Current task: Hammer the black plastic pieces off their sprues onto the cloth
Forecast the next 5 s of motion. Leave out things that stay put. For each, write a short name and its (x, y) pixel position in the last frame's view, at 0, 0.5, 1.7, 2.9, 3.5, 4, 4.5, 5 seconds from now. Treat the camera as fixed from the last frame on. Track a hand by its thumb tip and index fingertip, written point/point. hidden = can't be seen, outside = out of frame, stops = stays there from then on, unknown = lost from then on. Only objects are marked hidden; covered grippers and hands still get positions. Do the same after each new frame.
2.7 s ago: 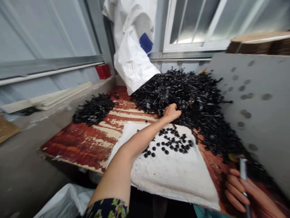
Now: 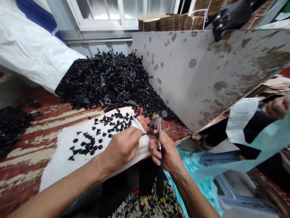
small mallet with yellow and black head: (160, 148) (138, 162) (136, 143) (136, 143) (136, 143) (136, 142) (132, 138) (131, 132)
black plastic branched piece: (147, 132) (125, 173) (104, 150) stops
left hand: (139, 139)/(145, 141) (126, 169)/(124, 178) (113, 143)/(107, 153) (112, 143)/(108, 150) (112, 142)/(106, 154) (114, 142)/(107, 151) (110, 146)/(106, 152) (110, 146)/(105, 153)
right hand: (159, 133)/(155, 134) (126, 163)/(130, 160) (130, 144)/(129, 142) (132, 145)/(128, 141) (132, 145)/(127, 141) (132, 143)/(129, 145) (137, 142)/(122, 132) (134, 139)/(117, 129)

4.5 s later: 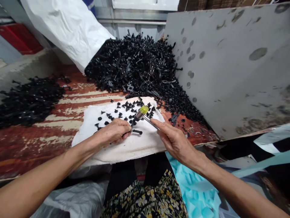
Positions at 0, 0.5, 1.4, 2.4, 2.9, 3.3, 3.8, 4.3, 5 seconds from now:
small mallet with yellow and black head: (157, 127) (159, 121) (162, 132) (161, 132) (162, 131) (162, 132) (153, 135) (114, 131) (111, 132)
black plastic branched piece: (128, 131) (128, 132) (83, 141) (77, 138) (79, 138) (80, 138) (82, 136) (83, 134) (85, 134)
left hand: (133, 130)/(128, 135) (132, 130)/(128, 135) (99, 133)/(90, 136) (89, 129)/(83, 133) (88, 131)/(84, 135) (89, 131)/(84, 136) (90, 130)/(83, 138) (89, 131)/(84, 138) (90, 131)/(85, 138)
right hand: (162, 132)/(149, 120) (160, 129)/(145, 115) (162, 135)/(158, 125) (160, 136)/(158, 126) (160, 136)/(159, 127) (159, 136)/(158, 127) (152, 138)/(148, 127) (120, 134)/(104, 125) (119, 132)/(101, 124)

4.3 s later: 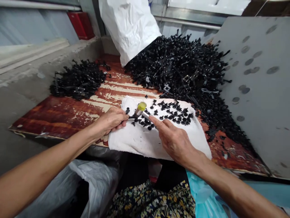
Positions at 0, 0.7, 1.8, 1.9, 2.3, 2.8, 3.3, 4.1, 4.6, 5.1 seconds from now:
small mallet with yellow and black head: (158, 126) (156, 126) (147, 133) (146, 137) (159, 138) (155, 141) (157, 138) (161, 139) (161, 139) (159, 139)
black plastic branched piece: (125, 119) (125, 120) (133, 149) (139, 149) (135, 137) (134, 137) (123, 131) stops
left hand: (129, 118)/(125, 123) (128, 118)/(125, 124) (131, 150)/(126, 160) (134, 148)/(132, 154) (139, 138)/(137, 137) (146, 139)/(139, 141) (134, 124)/(126, 133) (133, 124)/(127, 130) stops
right hand: (163, 130)/(149, 117) (164, 129)/(148, 116) (139, 137)/(139, 132) (139, 140)/(142, 140) (150, 136)/(153, 140) (148, 139)/(148, 143) (151, 138)/(150, 143) (156, 138)/(155, 143) (156, 138)/(154, 143) (159, 139)/(152, 129)

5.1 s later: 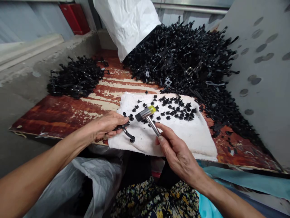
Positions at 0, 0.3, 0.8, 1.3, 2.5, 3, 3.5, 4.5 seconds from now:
small mallet with yellow and black head: (159, 136) (154, 126) (154, 126) (155, 123) (155, 125) (161, 116) stops
black plastic branched piece: (123, 127) (122, 127) (121, 127) (120, 125) (120, 124) (120, 124) (120, 125) (120, 137)
left hand: (132, 120)/(125, 128) (131, 120)/(124, 126) (129, 119)/(122, 125) (132, 122)/(120, 124) (130, 122)/(120, 121) (130, 122)/(120, 121) (130, 122)/(118, 123) (130, 131)/(118, 136)
right hand: (160, 136)/(152, 126) (158, 131)/(144, 115) (157, 132)/(142, 117) (158, 128)/(143, 113) (158, 126)/(144, 113) (162, 124)/(147, 106) (163, 124)/(146, 106) (160, 119)/(148, 107)

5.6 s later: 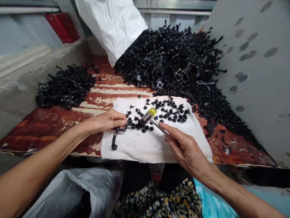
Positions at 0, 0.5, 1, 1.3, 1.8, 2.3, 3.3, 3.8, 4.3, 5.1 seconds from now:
small mallet with yellow and black head: (166, 133) (166, 133) (165, 131) (161, 128) (156, 125) (155, 127) (200, 141) (222, 151) (224, 153) (216, 162)
black plastic branched piece: (121, 128) (120, 128) (119, 126) (119, 126) (119, 126) (119, 127) (98, 113) hidden hidden hidden
left hand: (129, 124)/(117, 128) (130, 125)/(119, 128) (130, 125)/(118, 126) (129, 126)/(118, 126) (128, 126)/(118, 126) (128, 128)/(117, 128) (114, 113)/(106, 116) (169, 96)/(167, 99) unknown
right hand: (169, 136)/(158, 124) (169, 137)/(157, 125) (167, 135)/(154, 125) (164, 132)/(150, 120) (160, 127)/(143, 115) (158, 129)/(142, 118) (196, 132)/(192, 124) (227, 140)/(214, 134) (222, 144)/(212, 139) (213, 151)/(205, 151)

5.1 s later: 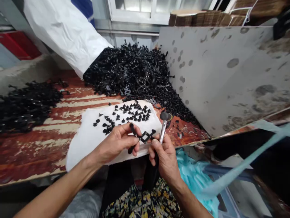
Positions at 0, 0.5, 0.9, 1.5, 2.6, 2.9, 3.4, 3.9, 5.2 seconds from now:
small mallet with yellow and black head: (160, 145) (148, 151) (138, 153) (123, 155) (139, 146) (138, 147) (137, 146) (129, 141) (129, 134)
black plastic branched piece: (142, 137) (119, 177) (121, 164) (114, 165) (101, 149) (102, 149) (100, 149) (98, 149) (108, 151)
left hand: (140, 141)/(139, 137) (120, 177)/(133, 172) (113, 177)/(121, 168) (117, 163)/(118, 169) (112, 135)/(104, 144) (111, 136)/(104, 144) (108, 138)/(103, 145) (107, 137)/(100, 144) (113, 147)/(106, 157)
right hand: (155, 138)/(156, 140) (137, 144)/(141, 146) (125, 151)/(131, 153) (114, 152)/(116, 153) (131, 141)/(132, 140) (130, 141)/(132, 140) (131, 140)/(129, 139) (131, 143)/(116, 128) (120, 139)/(121, 137)

